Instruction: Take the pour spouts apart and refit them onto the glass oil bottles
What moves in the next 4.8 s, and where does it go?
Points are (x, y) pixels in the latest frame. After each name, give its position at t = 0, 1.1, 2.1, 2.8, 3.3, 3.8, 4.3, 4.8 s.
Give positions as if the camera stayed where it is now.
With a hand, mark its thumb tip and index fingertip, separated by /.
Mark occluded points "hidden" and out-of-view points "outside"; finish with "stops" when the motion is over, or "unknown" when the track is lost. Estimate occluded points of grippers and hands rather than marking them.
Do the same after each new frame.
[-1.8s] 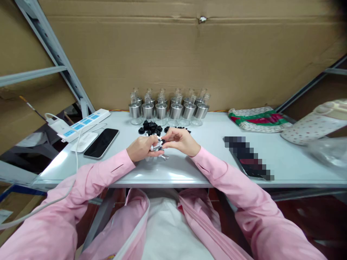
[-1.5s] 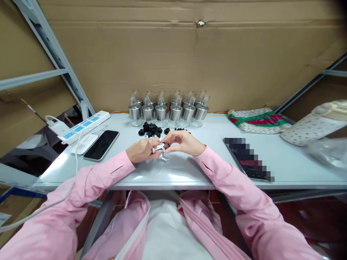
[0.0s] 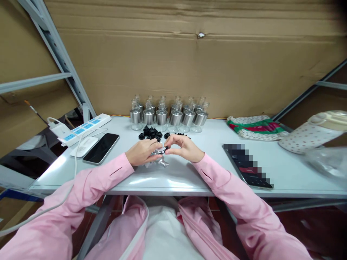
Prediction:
silver pour spout with black lever: (161, 151) hidden (217, 107) (196, 130) (197, 141) (190, 131) (187, 133) (186, 134)
glass oil bottle with steel sleeve: (200, 118) (200, 118) (206, 117) (176, 152) (177, 158) stops
left hand: (161, 155)/(161, 148) (156, 146)/(159, 135) (163, 162)/(168, 159) (170, 170)/(170, 142) (171, 171)/(179, 157) (170, 169)/(180, 158) (169, 167)/(179, 158) (168, 167)/(177, 159)

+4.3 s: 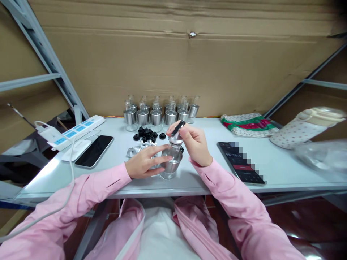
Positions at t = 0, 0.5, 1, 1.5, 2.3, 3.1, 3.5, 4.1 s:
silver pour spout with black lever: (176, 135) (176, 137) (173, 142) (173, 144) hidden (202, 102) (201, 101) (199, 101)
glass oil bottle with steel sleeve: (171, 159) (170, 161) (169, 163) (169, 165) hidden (195, 121) stops
left hand: (163, 168)/(173, 159) (162, 168)/(171, 160) (163, 169)/(171, 160) (163, 171)/(171, 163) (159, 164)/(166, 152) (153, 151)/(160, 144) (144, 138)/(148, 133) (143, 137)/(147, 137)
right hand: (182, 127)/(169, 139) (178, 142)/(170, 136) (178, 144)/(169, 138) (175, 145)/(170, 143) unknown

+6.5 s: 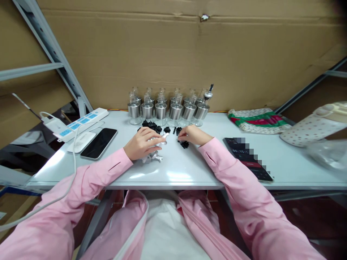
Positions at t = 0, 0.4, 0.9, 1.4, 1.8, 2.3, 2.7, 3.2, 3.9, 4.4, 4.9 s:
silver pour spout body: (163, 137) (163, 137) (164, 137) (164, 137) (164, 137) (165, 137) (165, 138) (166, 137) (167, 138) (175, 121) (176, 121)
left hand: (162, 148)/(165, 141) (162, 148)/(165, 141) (162, 148)/(165, 141) (161, 148)/(165, 141) (162, 148)/(166, 141) (161, 148)/(166, 141) (161, 149)/(166, 142) (161, 148)/(167, 141) (162, 148)/(168, 140) (139, 123)/(142, 116) (145, 128)/(152, 127)
right hand: (179, 139)/(179, 140) (172, 138)/(172, 140) (169, 142)/(168, 143) (169, 145)/(169, 145) (171, 136)/(171, 133) (170, 140)/(172, 135) (170, 142)/(174, 137) (173, 138)/(168, 132) (174, 137)/(166, 135) (182, 120)/(180, 119) (182, 119)/(180, 118)

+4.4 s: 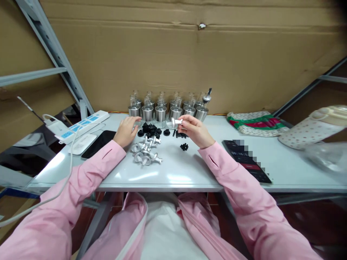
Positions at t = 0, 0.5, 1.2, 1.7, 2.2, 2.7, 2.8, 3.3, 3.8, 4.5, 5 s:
silver pour spout body: (175, 123) (176, 123) (174, 124) (174, 123) (169, 134) (169, 135) (169, 135) (168, 135) (166, 136) (165, 141) (164, 142)
round black spout stopper: hidden hidden (144, 127) (146, 120) (160, 134) (160, 135) (160, 136) (161, 135) (161, 138) (162, 144) (162, 145)
left hand: (140, 125)/(142, 119) (146, 130)/(152, 129) (145, 130)/(145, 130) (144, 122)/(141, 122) (157, 137)/(147, 132) (158, 137)/(147, 134) (158, 138)/(147, 134) (159, 140)/(152, 136) (159, 140)/(162, 131) (162, 151)/(167, 139) (162, 150)/(166, 142)
right hand: (181, 123)/(179, 121) (182, 122)/(180, 120) (180, 124)/(178, 121) (179, 125)/(178, 122) (175, 135)/(173, 131) (175, 135)/(172, 132) (175, 135)/(172, 132) (174, 134)/(172, 131) (170, 137)/(167, 135) (168, 138)/(165, 138) (166, 140)/(164, 139)

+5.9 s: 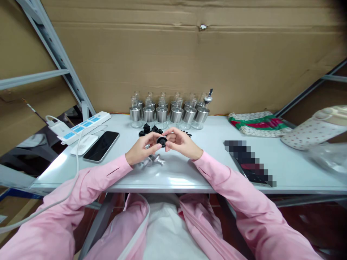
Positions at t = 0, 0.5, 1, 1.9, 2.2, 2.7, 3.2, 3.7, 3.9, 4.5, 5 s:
silver pour spout body: (163, 140) (161, 146) (161, 148) (160, 143) (163, 140) (164, 145) (161, 140) (163, 142) (164, 144) (164, 146) (166, 147)
round black spout stopper: (162, 142) (160, 147) (160, 149) (159, 145) (160, 148) (163, 151) (159, 147) hidden hidden hidden hidden
thin black spout lever: hidden hidden hidden hidden hidden hidden hidden (190, 134) (186, 128) (172, 139) (172, 143)
left hand: (163, 146)/(163, 141) (159, 153)/(160, 145) (160, 155)/(160, 149) (161, 148)/(166, 140) (161, 150)/(167, 144) (163, 156)/(169, 146) (159, 149)/(165, 144) (158, 150)/(165, 147) (160, 151)/(167, 147) (162, 152)/(167, 150) (164, 156)/(168, 152)
right hand: (163, 144)/(163, 137) (163, 152)/(165, 146) (164, 155)/(167, 150) (161, 148)/(166, 145) (166, 145)/(165, 142) (165, 140)/(159, 138) (190, 128)/(188, 129) (192, 136)/(190, 135) (188, 132)/(187, 133) (174, 144)/(174, 145) (174, 148)/(174, 150)

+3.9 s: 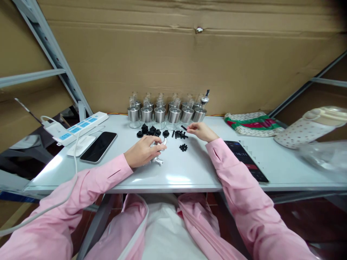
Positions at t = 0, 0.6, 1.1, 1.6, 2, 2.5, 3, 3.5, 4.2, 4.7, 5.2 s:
silver pour spout body: (163, 144) (163, 146) (164, 147) (164, 147) (166, 147) (166, 148) (164, 147) (176, 134) (193, 105) (203, 105) (211, 116)
round black spout stopper: hidden hidden hidden (161, 155) (161, 156) (162, 157) (163, 154) (177, 141) hidden hidden (207, 127)
thin black spout lever: (184, 129) (171, 140) (170, 144) (168, 144) (169, 145) (170, 147) (167, 137) (176, 128) (191, 105) (200, 104) (213, 114)
glass oil bottle with steel sleeve: (186, 116) (186, 116) (186, 116) (186, 116) (186, 116) (186, 116) (186, 116) (186, 116) (187, 114) (190, 114) (182, 137)
left hand: (159, 151)/(165, 148) (161, 152)/(165, 150) (162, 156)/(166, 152) (164, 161)/(166, 151) (165, 161)/(167, 152) (165, 162)/(167, 153) (163, 160)/(163, 147) (159, 154)/(161, 145) (159, 154)/(163, 147) (165, 164)/(170, 158) (168, 173)/(170, 163)
right hand: (186, 132)/(185, 133) (172, 144)/(173, 145) (173, 149)/(172, 150) (171, 148)/(170, 150) (173, 150)/(171, 153) (172, 152)/(164, 149) (167, 143)/(162, 146) (175, 125)/(176, 136) (186, 107)/(190, 99) (196, 105)/(200, 102) (194, 120)/(199, 112)

